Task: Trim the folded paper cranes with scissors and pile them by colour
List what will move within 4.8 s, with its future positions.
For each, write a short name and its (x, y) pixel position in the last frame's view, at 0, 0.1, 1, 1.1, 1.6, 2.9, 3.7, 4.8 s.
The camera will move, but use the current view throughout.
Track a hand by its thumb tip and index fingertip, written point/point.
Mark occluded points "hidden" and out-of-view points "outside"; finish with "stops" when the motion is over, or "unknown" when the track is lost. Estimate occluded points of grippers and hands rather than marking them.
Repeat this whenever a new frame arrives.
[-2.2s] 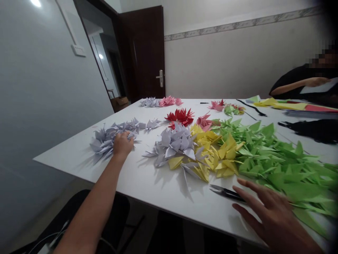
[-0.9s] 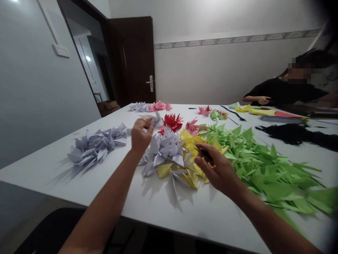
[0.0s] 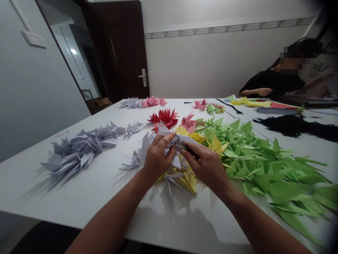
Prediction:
small black scissors: (191, 152) (191, 151) (193, 150) (194, 148) (191, 148) (197, 144) (182, 159) (191, 152)
pale lavender paper crane: (180, 141) (180, 141) (185, 141) (177, 137) (169, 132) (165, 136) hidden hidden
pale lavender paper crane: hidden hidden hidden hidden hidden hidden (106, 140) (153, 127)
left hand: (172, 144)/(176, 134) (173, 144)/(176, 134) (176, 147)/(179, 137) (172, 142)/(172, 134) (169, 138)/(166, 135) (141, 127)/(138, 123) (120, 146)/(120, 139) (148, 129)/(145, 119)
right hand: (183, 151)/(181, 144) (184, 151)/(182, 146) (185, 150)/(181, 150) (186, 148)/(184, 146) (184, 149)/(182, 150) (190, 146)/(190, 141) (177, 162)/(175, 155) (183, 154)/(182, 143)

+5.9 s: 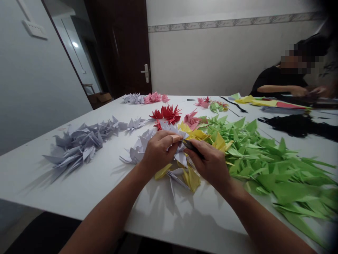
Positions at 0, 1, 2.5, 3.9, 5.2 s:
small black scissors: (190, 147) (197, 147) (202, 149) (196, 149) (199, 144)
pale lavender paper crane: (177, 138) (172, 126) (185, 139) (182, 140) (167, 132)
left hand: (178, 141)/(183, 140) (171, 128)/(168, 126) (186, 148)/(185, 133) (177, 143)/(179, 139) (159, 133)/(158, 132)
right hand: (187, 149)/(184, 143) (191, 149)/(188, 143) (191, 149)/(191, 149) (189, 147)/(190, 151) (192, 144)/(192, 141)

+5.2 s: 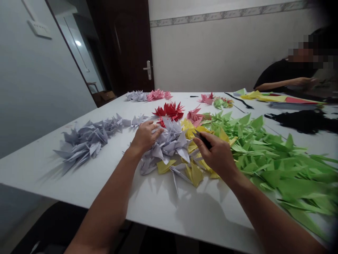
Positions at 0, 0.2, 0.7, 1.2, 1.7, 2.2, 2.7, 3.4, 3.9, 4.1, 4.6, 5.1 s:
pale lavender paper crane: hidden hidden (92, 135) (182, 118) (182, 127) (179, 129) (187, 136) (189, 136) (188, 130) (176, 128) (184, 133) (190, 134)
left hand: (163, 129)/(161, 128) (139, 119)/(140, 116) (108, 133)/(105, 138) (182, 123)/(175, 118) (181, 132)/(174, 126) (178, 133)/(169, 120) (177, 142)/(186, 126) (182, 144)/(186, 133) (192, 144)/(188, 135) (183, 136)/(176, 126) (179, 141)/(181, 129) (183, 144)/(192, 133)
right hand: (196, 139)/(195, 137) (195, 140)/(195, 136) (196, 140)/(196, 136) (196, 139)/(194, 131) (196, 138)/(192, 133) (198, 137)/(197, 129) (195, 140)/(196, 138) (196, 141)/(197, 141) (197, 139)/(198, 138) (200, 139)/(195, 136) (188, 141)/(186, 147) (189, 140)/(191, 149)

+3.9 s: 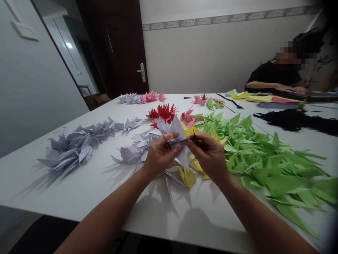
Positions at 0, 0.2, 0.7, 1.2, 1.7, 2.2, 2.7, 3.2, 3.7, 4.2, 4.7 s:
small black scissors: (198, 141) (196, 138) hidden hidden hidden hidden (197, 134) (193, 141) (193, 140) (195, 139) (193, 142)
pale lavender paper crane: (178, 133) (167, 131) (174, 136) (180, 137) (180, 138) (178, 136) (169, 131) (178, 134) (151, 127) hidden hidden
left hand: (182, 147)/(178, 137) (174, 139)/(167, 129) (170, 144)/(172, 132) (174, 147)/(182, 136) (175, 147)/(181, 135) (173, 146)/(178, 133) (169, 136)/(170, 130) (179, 143)/(177, 135) (153, 131)/(145, 119) (100, 136)/(98, 130) (89, 151)/(88, 156)
right hand: (186, 142)/(188, 141) (189, 142)/(184, 139) (178, 144)/(177, 151) (179, 143)/(182, 152) (179, 144)/(182, 152) (179, 144)/(180, 151) (189, 138)/(189, 135) (182, 143)/(183, 144) (184, 142)/(184, 143) (184, 143)/(185, 143) (183, 145)/(184, 145)

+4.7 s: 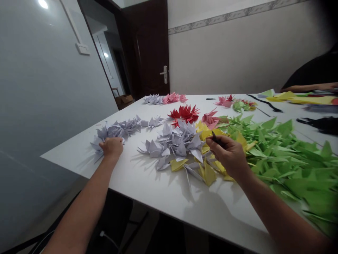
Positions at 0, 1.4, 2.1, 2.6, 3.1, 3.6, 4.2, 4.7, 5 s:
small black scissors: (216, 139) (206, 141) (207, 141) (213, 140) (208, 144) (208, 144) (215, 136) (219, 131) (217, 132)
pale lavender paper crane: (119, 141) (196, 130) (201, 135) (196, 128) (194, 127) (195, 128) (182, 118) (185, 128) (187, 131)
left hand: (124, 140)/(123, 144) (198, 132)/(195, 132) (202, 135)/(198, 133) (195, 130)/(192, 131) (191, 131)/(194, 130) (192, 130)/(196, 129) (180, 120)/(178, 122) (180, 132)/(183, 128) (180, 141)/(187, 137)
right hand: (206, 140)/(206, 142) (203, 142)/(200, 140) (204, 142)/(199, 141) (208, 140)/(202, 135) (202, 143)/(196, 141) (203, 143)/(197, 141) (210, 138)/(206, 135) (215, 134)/(212, 131) (215, 135)/(212, 131)

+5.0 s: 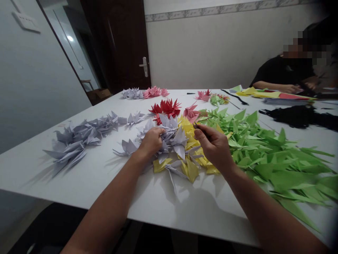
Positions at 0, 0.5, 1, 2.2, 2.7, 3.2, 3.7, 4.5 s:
small black scissors: (198, 127) (200, 128) (198, 132) (193, 137) (193, 137) (192, 138) (190, 143) (190, 144)
pale lavender paper crane: hidden hidden (67, 158) (177, 132) (178, 131) (178, 134) (172, 131) (180, 138)
left hand: (161, 139)/(168, 134) (110, 130)/(112, 121) (79, 155)/(82, 156) (171, 131)/(170, 131) (170, 131)/(171, 131) (174, 135)/(172, 123) (169, 128)/(165, 120) (175, 130)/(174, 134)
right hand: (195, 131)/(192, 127) (195, 132)/(194, 126) (192, 135)/(190, 129) (189, 137)/(184, 130) (188, 138)/(183, 131) (187, 139)/(182, 132) (183, 144)/(178, 139) (184, 142)/(178, 136)

